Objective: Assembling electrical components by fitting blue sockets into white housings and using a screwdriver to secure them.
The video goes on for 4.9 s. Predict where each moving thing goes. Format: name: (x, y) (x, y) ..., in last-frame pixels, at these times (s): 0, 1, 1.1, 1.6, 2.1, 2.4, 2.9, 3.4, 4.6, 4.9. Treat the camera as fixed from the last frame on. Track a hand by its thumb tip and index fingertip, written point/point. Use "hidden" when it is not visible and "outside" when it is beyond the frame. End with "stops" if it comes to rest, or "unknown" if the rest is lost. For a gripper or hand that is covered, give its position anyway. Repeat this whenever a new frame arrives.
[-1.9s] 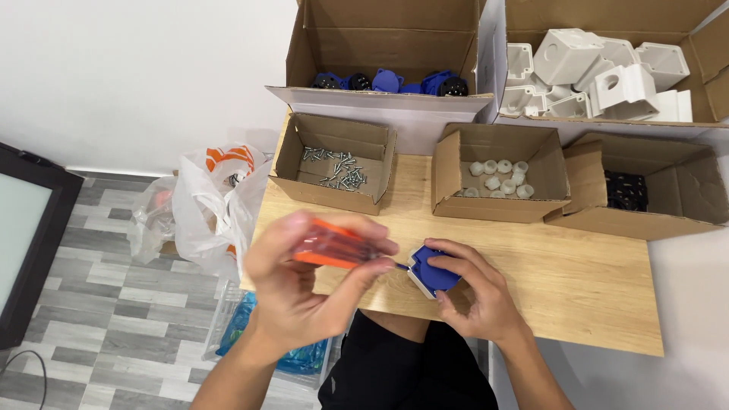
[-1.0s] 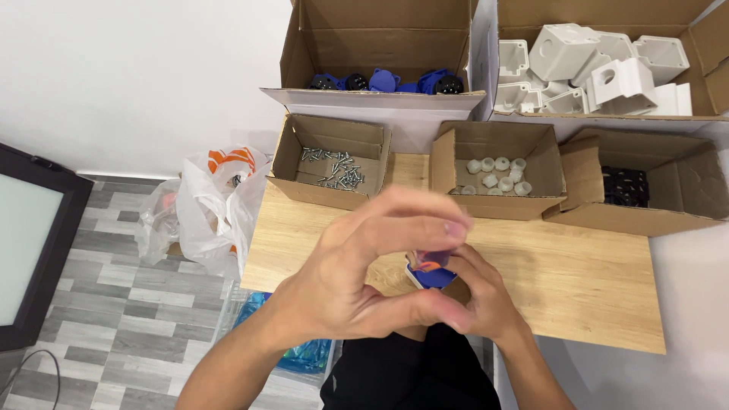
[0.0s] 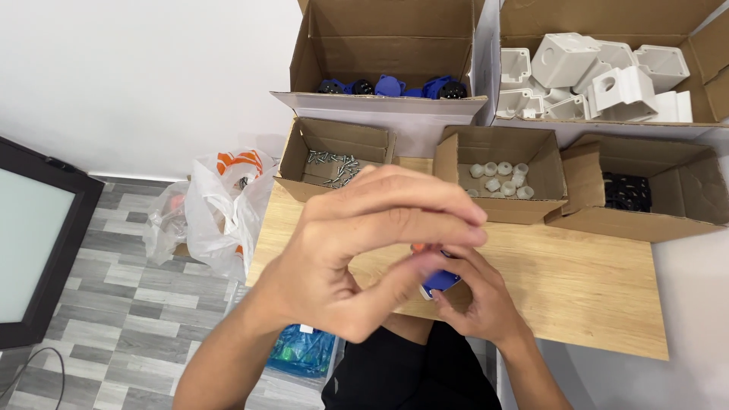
orange-handled screwdriver: (425, 247) (439, 208) (442, 210) (435, 246) (434, 245) (434, 228) (438, 245) (427, 238) (436, 234) (424, 231)
left hand: (447, 249)/(473, 248) (472, 247)/(477, 217) (460, 232)/(474, 210) (471, 266)/(481, 216) (427, 225)/(477, 204) (471, 238)/(474, 197) (434, 222)/(486, 211) (417, 205)/(466, 196) (443, 226)/(471, 197) (456, 240)/(465, 205)

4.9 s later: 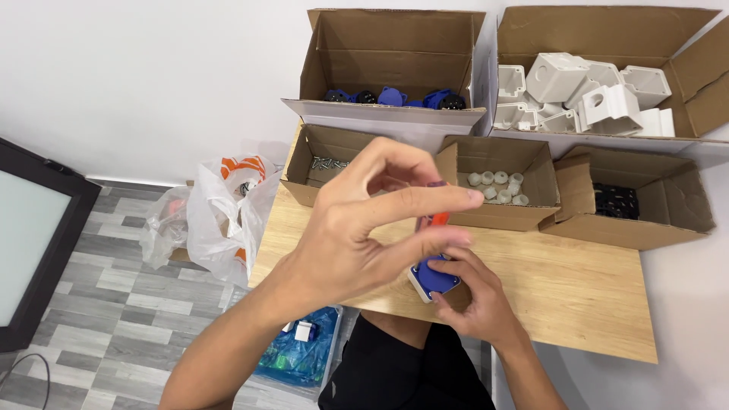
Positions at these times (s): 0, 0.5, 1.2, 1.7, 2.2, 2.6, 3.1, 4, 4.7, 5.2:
orange-handled screwdriver: (434, 222) (436, 228) (428, 224) (435, 219) (434, 219) (430, 221) (433, 221) (410, 216) (355, 238) (385, 248)
left hand: (463, 231)/(472, 198) (462, 240)/(470, 194) (457, 231)/(461, 184) (430, 220)/(450, 178) (434, 219)/(454, 188) (459, 239)/(449, 170) (448, 231)/(452, 170) (416, 225)/(406, 163) (335, 247)/(299, 234) (367, 264)/(353, 247)
right hand: (434, 293)/(432, 264) (432, 292)/(432, 265) (433, 291)/(432, 263) (433, 291)/(430, 262) (432, 291)/(430, 262) (433, 291)/(432, 264) (422, 303)/(431, 263) (432, 296)/(431, 267) (416, 298)/(439, 258) (417, 300)/(431, 259)

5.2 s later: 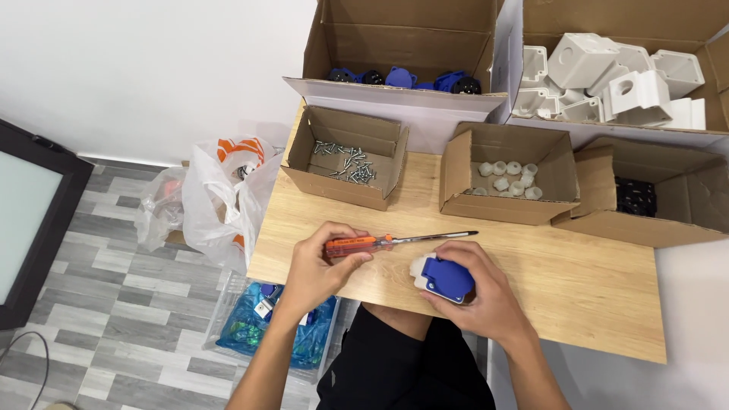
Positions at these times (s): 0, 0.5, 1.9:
orange-handled screwdriver: (390, 240) (397, 242) (402, 249)
blue socket in white housing: (443, 278) (440, 279) (410, 288)
left hand: (370, 258)/(356, 239) (377, 257)/(368, 242) (404, 308)/(407, 254)
right hand: (423, 296)/(438, 254) (424, 302)/(453, 271) (429, 335)/(461, 255)

